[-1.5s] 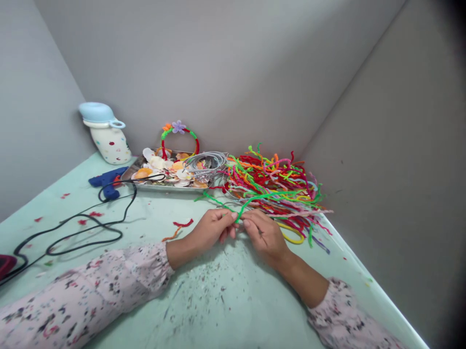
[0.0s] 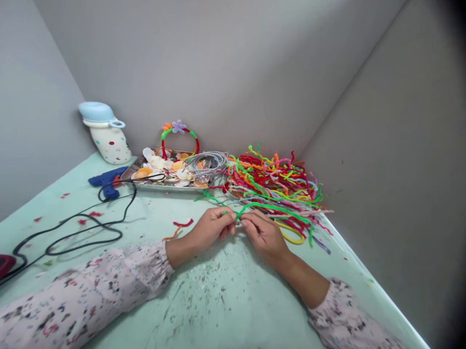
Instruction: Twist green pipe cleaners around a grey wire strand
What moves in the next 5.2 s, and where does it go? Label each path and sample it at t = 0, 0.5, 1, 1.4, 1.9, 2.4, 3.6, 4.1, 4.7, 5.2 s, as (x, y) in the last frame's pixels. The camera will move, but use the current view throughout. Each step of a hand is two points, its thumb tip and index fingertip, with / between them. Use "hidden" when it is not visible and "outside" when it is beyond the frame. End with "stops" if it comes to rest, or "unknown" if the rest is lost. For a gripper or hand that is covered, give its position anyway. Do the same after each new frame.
green pipe cleaner: (251, 205) (250, 200) (250, 204) (250, 206) (249, 204) (245, 233) (256, 213) (257, 218) (252, 233) (240, 239)
left hand: (236, 215)/(234, 229) (236, 213)/(233, 224) (238, 216)/(235, 224) (238, 215)/(236, 223) (236, 216)/(234, 218) (237, 216)/(236, 219) (236, 213)/(235, 218) (237, 215)/(231, 223) stops
right hand: (245, 222)/(237, 220) (246, 220)/(244, 226) (246, 221)/(245, 228) (246, 220)/(245, 227) (245, 221)/(244, 229) (246, 221)/(245, 228) (247, 219)/(247, 226) (245, 224)/(243, 226) (246, 223)/(240, 220) (246, 224)/(239, 219)

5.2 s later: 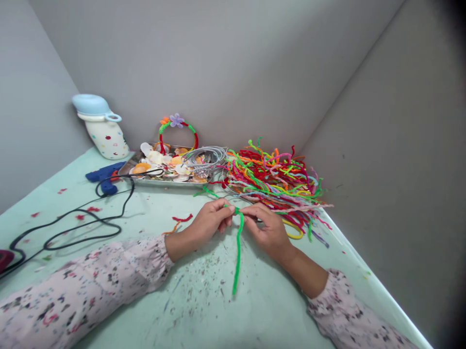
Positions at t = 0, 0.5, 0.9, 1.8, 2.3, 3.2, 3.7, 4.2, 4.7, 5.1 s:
green pipe cleaner: (240, 234) (231, 235) (230, 235) (233, 237) (236, 240) (233, 241) (231, 241) (232, 240) stops
right hand: (246, 218)/(239, 213) (248, 220)/(235, 214) (248, 221)/(236, 216) (247, 219)/(241, 216) (243, 216)/(243, 223) (242, 218)/(240, 221) stops

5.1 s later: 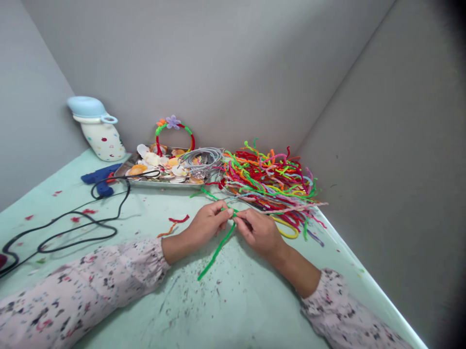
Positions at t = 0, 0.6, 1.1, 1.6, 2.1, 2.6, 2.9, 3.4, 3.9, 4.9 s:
green pipe cleaner: (225, 238) (225, 236) (223, 228) (223, 227) (227, 223) (225, 227) (222, 203) stops
left hand: (233, 211)/(225, 221) (233, 211)/(225, 221) (235, 211)/(228, 215) (235, 214)/(232, 212) (235, 211)/(230, 213) (233, 203)/(232, 220) (233, 204)/(235, 219) (232, 206)/(229, 223) (231, 205)/(226, 219) (233, 206)/(227, 219)

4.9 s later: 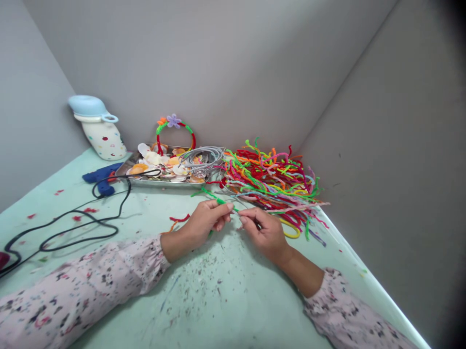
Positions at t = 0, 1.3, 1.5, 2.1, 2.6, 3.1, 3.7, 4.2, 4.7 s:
green pipe cleaner: (221, 203) (234, 200) (237, 202) (237, 199) (238, 200) (242, 200) (252, 209) (251, 211) (248, 223)

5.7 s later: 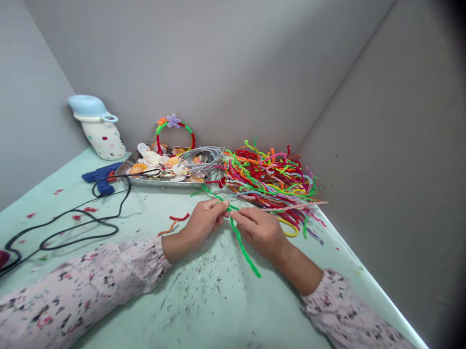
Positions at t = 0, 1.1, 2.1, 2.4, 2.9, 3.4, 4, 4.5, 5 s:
green pipe cleaner: (237, 233) (242, 240) (240, 242) (242, 240) (244, 243) (244, 239) (239, 225) (237, 212) (235, 211)
right hand: (239, 223)/(228, 217) (240, 217)/(238, 221) (237, 221)/(236, 220) (237, 220)/(238, 222) (238, 221)/(236, 216) (239, 220)/(234, 215) (241, 218)/(239, 218) (240, 220)/(237, 221) (238, 220)/(233, 219)

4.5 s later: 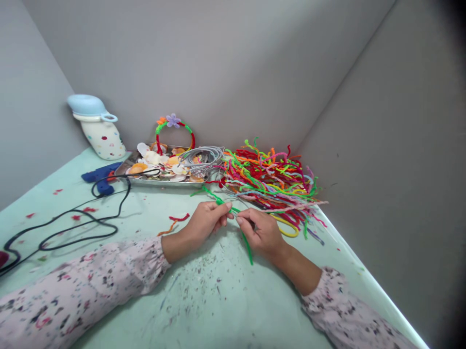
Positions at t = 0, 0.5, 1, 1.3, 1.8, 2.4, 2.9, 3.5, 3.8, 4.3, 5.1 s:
green pipe cleaner: (237, 212) (235, 211) (233, 207) (236, 204) (239, 201) (240, 202) (241, 203) (242, 204) (242, 203) (242, 204) (244, 211)
right hand: (240, 221)/(237, 221) (238, 221)/(233, 220) (237, 222)/(231, 211) (236, 222)/(231, 209) (237, 221)/(233, 207) (238, 221)/(236, 208) (239, 220)/(237, 210) (239, 221)/(238, 212) (240, 219)/(238, 211) (240, 218)/(235, 211) (240, 218)/(235, 214)

